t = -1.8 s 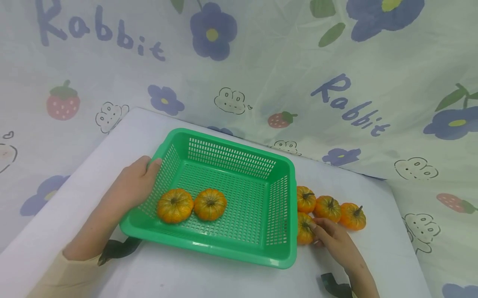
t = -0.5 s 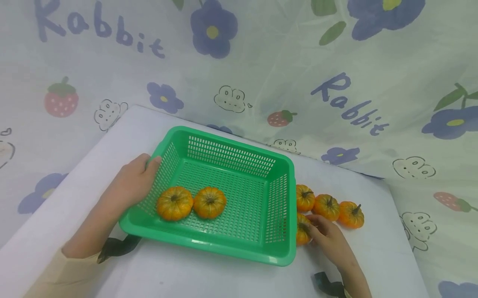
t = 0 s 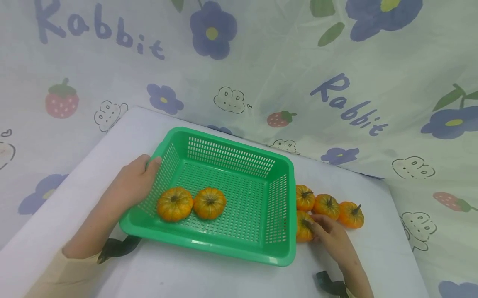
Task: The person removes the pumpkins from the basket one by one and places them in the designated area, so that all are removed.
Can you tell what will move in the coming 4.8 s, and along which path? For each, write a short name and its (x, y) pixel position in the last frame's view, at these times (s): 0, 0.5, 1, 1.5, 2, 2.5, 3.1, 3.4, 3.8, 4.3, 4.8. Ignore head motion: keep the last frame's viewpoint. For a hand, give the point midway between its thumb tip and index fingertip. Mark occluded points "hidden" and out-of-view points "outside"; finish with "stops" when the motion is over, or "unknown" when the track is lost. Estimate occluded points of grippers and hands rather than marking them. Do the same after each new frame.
small orange pumpkin: (304, 227) (304, 228) (295, 237) stops
right hand: (307, 223) (309, 221) (326, 220) (282, 195) (219, 196) (199, 205) (200, 210) (199, 211) (199, 211) (203, 206) (200, 201)

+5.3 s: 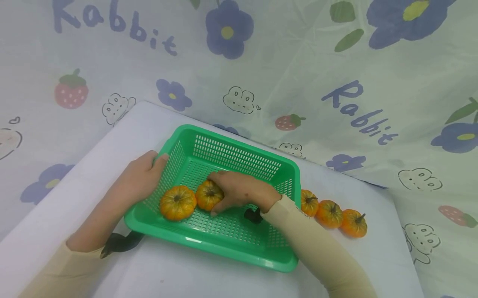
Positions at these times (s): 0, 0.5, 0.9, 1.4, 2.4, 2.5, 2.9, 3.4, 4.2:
small orange pumpkin: (210, 195) (210, 195) (210, 191) (207, 188) (217, 189) (222, 190) (241, 194) (275, 204) (323, 227)
right hand: (203, 201) (203, 201) (202, 195) (199, 191) (211, 194) (215, 195) (235, 196) (268, 207) (316, 226)

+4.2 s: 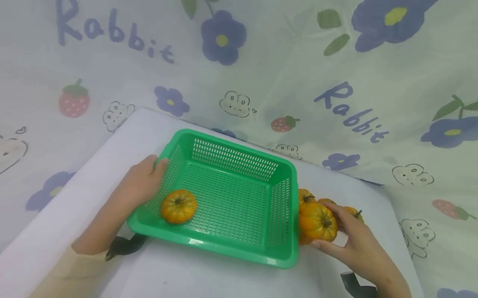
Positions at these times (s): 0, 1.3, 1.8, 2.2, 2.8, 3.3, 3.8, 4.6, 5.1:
small orange pumpkin: (318, 223) (335, 236) (329, 237) (329, 236) (327, 236) (326, 235) stops
right hand: (313, 223) (332, 238) (326, 237) (326, 236) (324, 237) (324, 236) (323, 237) (326, 238) (335, 246)

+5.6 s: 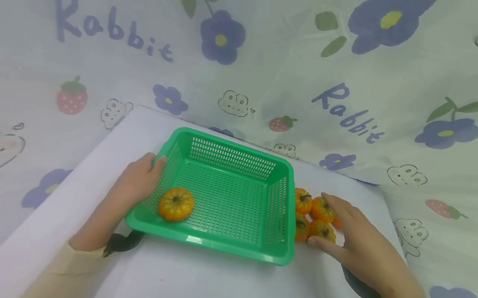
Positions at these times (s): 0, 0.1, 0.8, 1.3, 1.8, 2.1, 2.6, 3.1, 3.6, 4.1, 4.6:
small orange pumpkin: (176, 204) (176, 204) (176, 204) (176, 204) (175, 205) (177, 203) (177, 201) (179, 199) (180, 193) (182, 185) (183, 180)
right hand: (311, 219) (303, 213) (203, 200) (174, 203) (170, 207) (173, 205) (173, 204) (176, 201) (177, 196) (178, 188) (178, 180)

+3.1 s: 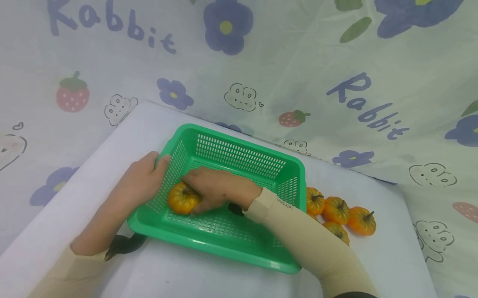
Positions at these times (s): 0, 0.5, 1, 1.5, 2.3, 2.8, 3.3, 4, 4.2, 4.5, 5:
small orange pumpkin: (184, 199) (185, 193) (187, 185) (188, 180) (210, 168) (228, 190) (268, 210) (338, 230) (347, 233) (356, 238) (374, 246)
right hand: (180, 202) (181, 196) (182, 188) (182, 180) (206, 170) (226, 193) (263, 213) (335, 229) (343, 233) (355, 240) (375, 251)

